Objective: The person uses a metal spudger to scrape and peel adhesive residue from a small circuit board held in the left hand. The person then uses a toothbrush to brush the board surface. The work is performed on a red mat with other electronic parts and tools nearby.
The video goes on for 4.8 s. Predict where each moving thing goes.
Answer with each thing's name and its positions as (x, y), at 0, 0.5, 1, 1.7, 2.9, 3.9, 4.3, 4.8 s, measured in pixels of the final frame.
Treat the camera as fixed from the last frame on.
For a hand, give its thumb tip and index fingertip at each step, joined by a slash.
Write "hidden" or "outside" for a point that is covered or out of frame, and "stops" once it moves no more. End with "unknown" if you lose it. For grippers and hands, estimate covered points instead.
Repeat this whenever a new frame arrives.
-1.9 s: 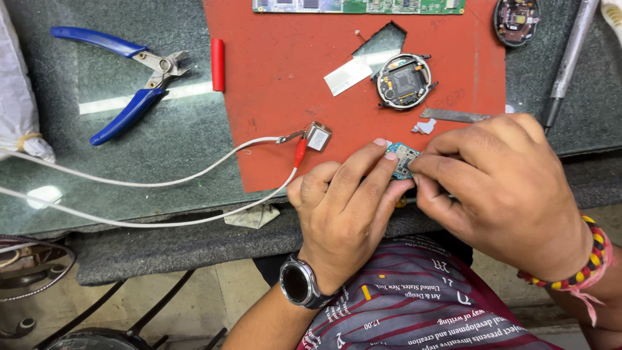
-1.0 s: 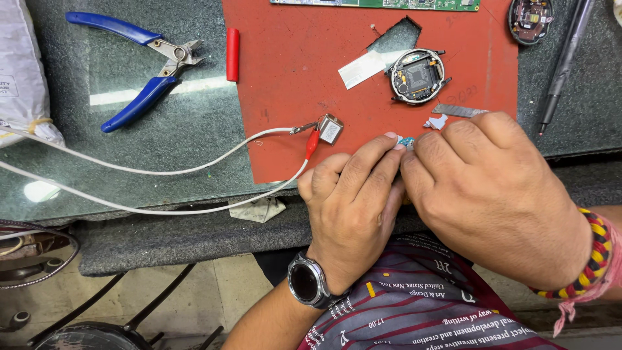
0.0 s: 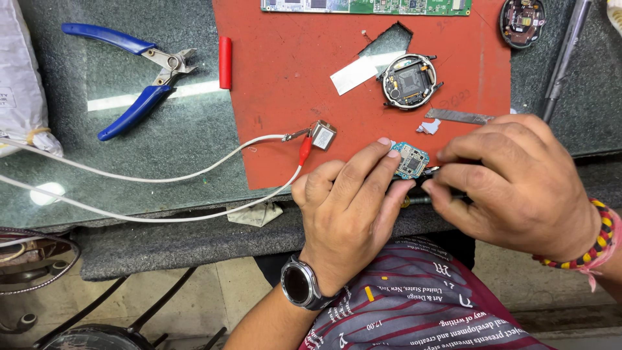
small blue circuit board: (410, 160) (407, 158) (407, 158) (409, 165) (376, 167) (390, 157) (397, 155) (395, 155)
gray marker pen with red end: (568, 51) (568, 51) (568, 51) (568, 51) (568, 51) (568, 51) (596, 46) outside
left hand: (406, 183)/(395, 154) (405, 186)/(397, 169) (392, 205)/(395, 195) (393, 196)/(399, 179) (366, 185)/(357, 180) (386, 188)/(389, 176) (391, 196)/(395, 186) (328, 250)/(316, 249)
right hand: (432, 183)/(449, 172) (426, 172)/(436, 152) (438, 170)/(436, 140) (449, 144)/(446, 126) (433, 175)/(417, 157) (474, 221)/(465, 203) (495, 166)/(476, 142) (488, 187)/(478, 180)

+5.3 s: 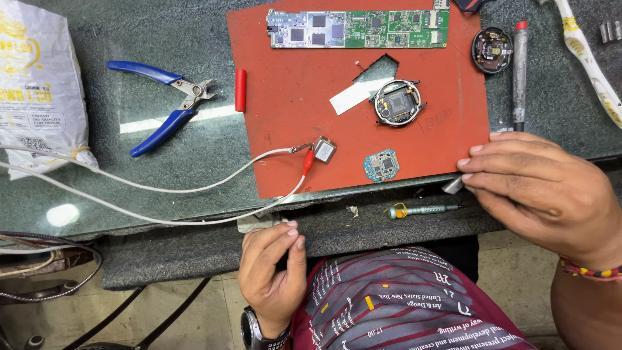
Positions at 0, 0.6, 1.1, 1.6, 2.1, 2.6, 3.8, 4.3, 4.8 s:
white and yellow toothbrush: (579, 49) (579, 49) (602, 54) (455, 200) (423, 198) (411, 190) (425, 206) (416, 185) (413, 197)
left hand: (300, 237)/(293, 232) (340, 238)/(336, 228) (378, 204)/(367, 167) (382, 194)/(377, 173) (384, 191)/(376, 179) (383, 193)/(372, 179) stops
right hand: (472, 188)/(469, 173) (519, 136)/(525, 126) (607, 107)/(601, 97) (480, 222)/(461, 183) (464, 240)/(428, 192) (447, 237)/(420, 185) (451, 232)/(419, 191) (452, 226)/(420, 186) (447, 233)/(418, 194)

